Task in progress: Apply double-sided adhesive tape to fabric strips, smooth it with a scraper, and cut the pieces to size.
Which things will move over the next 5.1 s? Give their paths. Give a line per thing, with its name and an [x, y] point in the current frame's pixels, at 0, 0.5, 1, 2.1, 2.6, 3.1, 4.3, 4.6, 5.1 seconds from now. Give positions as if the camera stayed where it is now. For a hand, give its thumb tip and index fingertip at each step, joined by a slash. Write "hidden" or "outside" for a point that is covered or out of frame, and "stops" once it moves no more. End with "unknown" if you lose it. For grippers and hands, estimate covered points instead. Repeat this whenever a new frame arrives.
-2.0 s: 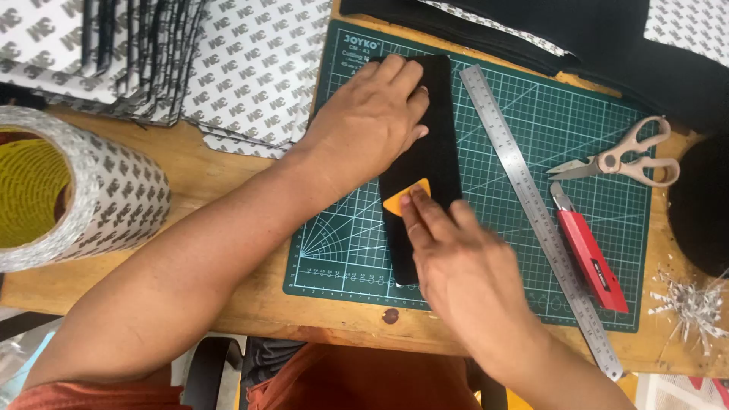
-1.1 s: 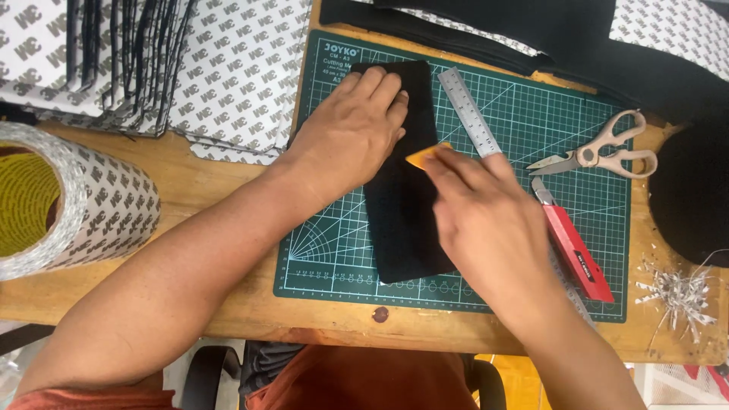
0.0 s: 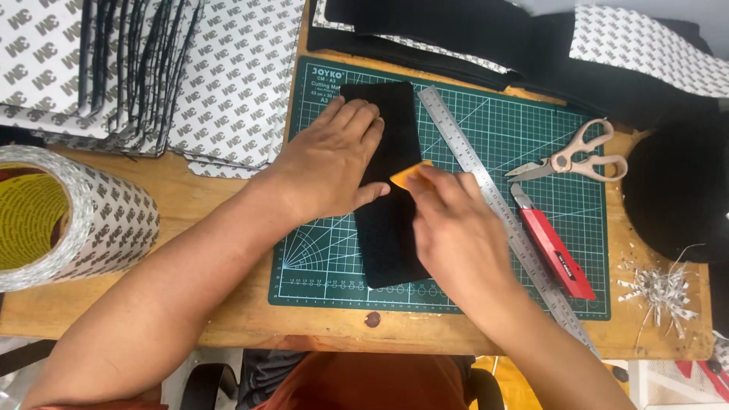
black fabric strip with 3M tape backing: [387, 182] [393, 189] [400, 188] [407, 193] [377, 206] [388, 189] [394, 163] [395, 179] [394, 178]
orange plastic scraper: [410, 175] [392, 104] [389, 101] [351, 90] [367, 155] [383, 224] [377, 189] [376, 231] [408, 191]
left hand: [389, 192]/[382, 122] [387, 194]/[373, 138] [383, 187]/[377, 149] [406, 225]/[392, 163] [390, 95]/[374, 78] [352, 138]/[387, 109] [394, 135]/[396, 96] [399, 161]/[391, 117] [398, 161]/[393, 120]
right hand: [427, 211]/[411, 177] [408, 138]/[393, 113] [403, 133]/[388, 111] [374, 110]/[349, 96] [374, 152]/[385, 135] [408, 260]/[382, 229] [398, 224]/[378, 189] [399, 268]/[373, 240] [432, 222]/[408, 190]

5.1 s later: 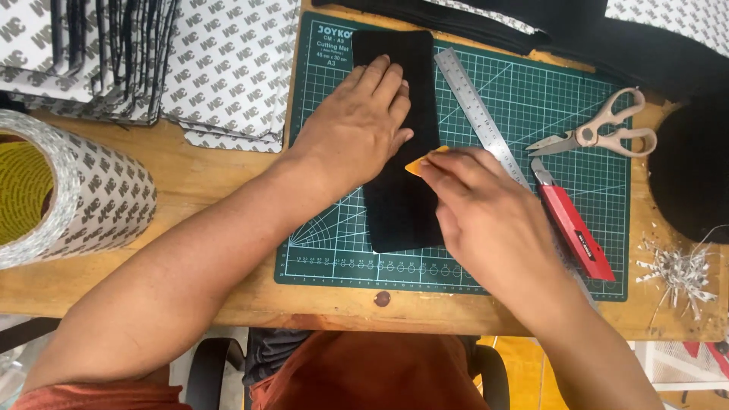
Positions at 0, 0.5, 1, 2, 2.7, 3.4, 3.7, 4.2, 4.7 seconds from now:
black fabric strip with 3M tape backing: [407, 150] [411, 153] [403, 137] [403, 144] [398, 146] [402, 146] [403, 142] [385, 151] [391, 147]
orange plastic scraper: [424, 163] [435, 245] [447, 184] [424, 174] [409, 80] [413, 43] [409, 181] [377, 98] [364, 37]
left hand: [412, 131]/[406, 85] [414, 132]/[408, 85] [404, 258]/[397, 195] [440, 290]/[421, 237] [439, 288]/[420, 238] [438, 286]/[418, 239] stops
right hand: [449, 197]/[424, 162] [461, 288]/[429, 252] [467, 224]/[446, 188] [429, 208]/[422, 175] [422, 109]/[413, 86] [440, 74]/[416, 40] [418, 215]/[408, 183] [396, 123]/[380, 94] [395, 63]/[371, 37]

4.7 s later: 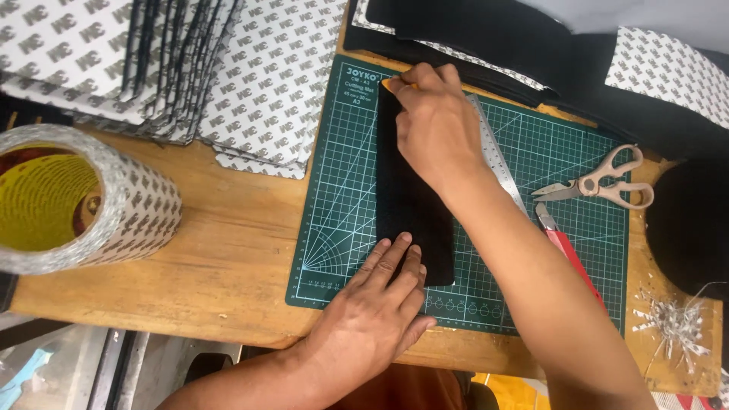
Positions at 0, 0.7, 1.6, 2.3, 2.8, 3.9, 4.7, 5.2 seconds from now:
black fabric strip with 3M tape backing: [404, 184] [394, 193] [407, 186] [407, 181] [397, 184] [404, 205] [415, 180] [412, 188]
orange plastic scraper: [387, 83] [392, 161] [404, 156] [417, 106] [397, 146] hidden [392, 224] [525, 254]
left hand: [438, 318]/[422, 270] [438, 317]/[424, 271] [436, 318]/[421, 273] [432, 318]/[421, 269] [437, 317]/[419, 279] [403, 163]/[423, 141] [386, 162]/[410, 138] [358, 176]/[420, 151]
right hand: [413, 108]/[393, 83] [406, 185]/[394, 160] [442, 183]/[408, 154] [436, 132]/[422, 106] [424, 173]/[398, 147] [418, 196]/[415, 184] [411, 254]/[387, 226] [534, 281]/[525, 245]

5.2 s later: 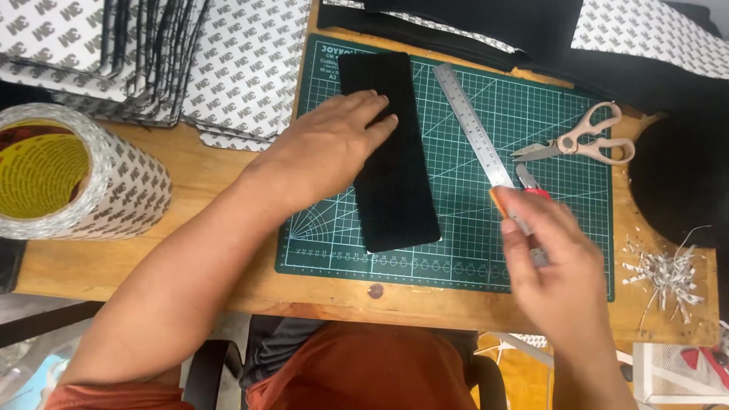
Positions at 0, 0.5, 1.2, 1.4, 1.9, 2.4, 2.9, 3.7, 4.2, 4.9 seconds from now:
black fabric strip with 3M tape backing: [391, 155] [394, 156] [401, 146] [387, 117] [391, 124] [421, 164] [412, 181] [389, 185] [384, 181] [389, 187]
orange plastic scraper: [498, 202] [488, 198] [507, 191] [510, 189] [517, 186] [533, 183] [473, 204] [399, 165] [386, 134] [374, 98]
left hand: [338, 146]/[396, 118] [365, 184]/[413, 171] [375, 186]/[399, 151] [395, 232]/[425, 166] [424, 220]/[418, 214] [410, 57]/[411, 79] [431, 286]/[420, 237] [427, 293]/[416, 247] [426, 294]/[414, 248] [422, 295]/[410, 250]
right hand: [508, 226]/[498, 193] [500, 216]/[488, 189] [510, 209]/[509, 180] [515, 209]/[519, 180] [522, 207]/[528, 178] [537, 206]/[552, 175] [481, 234]/[477, 205] [408, 196]/[398, 166] [395, 164]/[386, 135] [388, 121]/[377, 98]

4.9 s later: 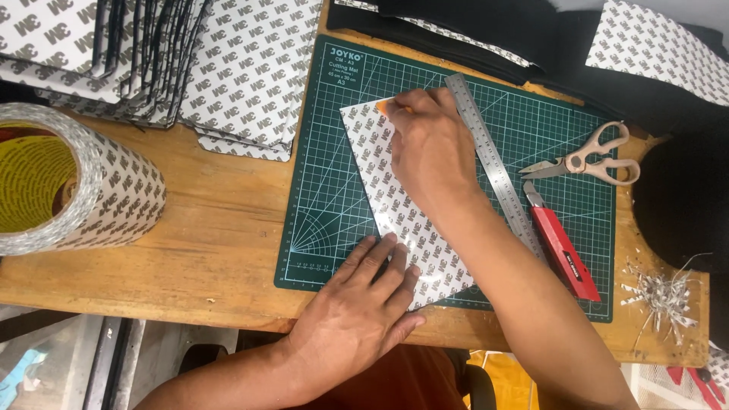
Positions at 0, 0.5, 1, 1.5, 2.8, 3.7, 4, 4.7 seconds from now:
black fabric strip with 3M tape backing: [396, 203] [404, 188] [387, 137] [380, 217] [396, 192] [407, 200] [404, 196] [412, 181]
orange plastic scraper: [384, 107] [397, 213] [371, 169] [347, 124] [391, 116] [411, 163] [418, 179] [447, 257]
left hand: [427, 317]/[416, 269] [428, 317]/[418, 274] [426, 314]/[416, 269] [422, 313]/[415, 266] [425, 312]/[414, 266] [349, 181]/[416, 129] [398, 169]/[392, 135] [415, 190]/[390, 127]
right hand: [397, 132]/[387, 106] [408, 247]/[394, 219] [384, 194]/[369, 171] [385, 150]/[354, 124] [409, 135]/[394, 113] [430, 182]/[404, 165] [437, 209]/[415, 192] [463, 290]/[442, 258]

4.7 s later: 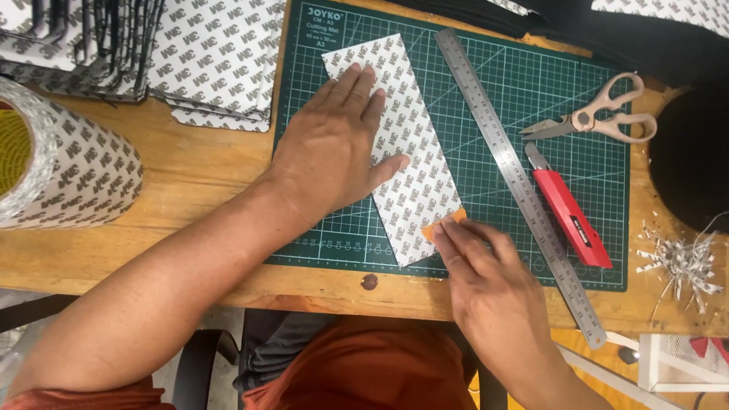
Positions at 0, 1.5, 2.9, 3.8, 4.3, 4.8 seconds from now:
black fabric strip with 3M tape backing: [404, 148] [416, 155] [450, 234] [385, 178] stops
orange plastic scraper: [442, 225] [697, 219] stops
beige-handled scissors: [589, 120] [589, 120] [589, 120] [589, 120] [588, 119] [608, 122]
left hand: [407, 158]/[379, 91] [422, 216]/[440, 157] [431, 229]/[433, 232] [402, 107]/[396, 72] [406, 82]/[403, 65] [427, 69]/[436, 46]
right hand: [461, 260]/[437, 227] [523, 231]/[519, 192] [585, 169]/[612, 93] [625, 149]/[610, 96] [600, 141]/[603, 91] [619, 158]/[619, 115]

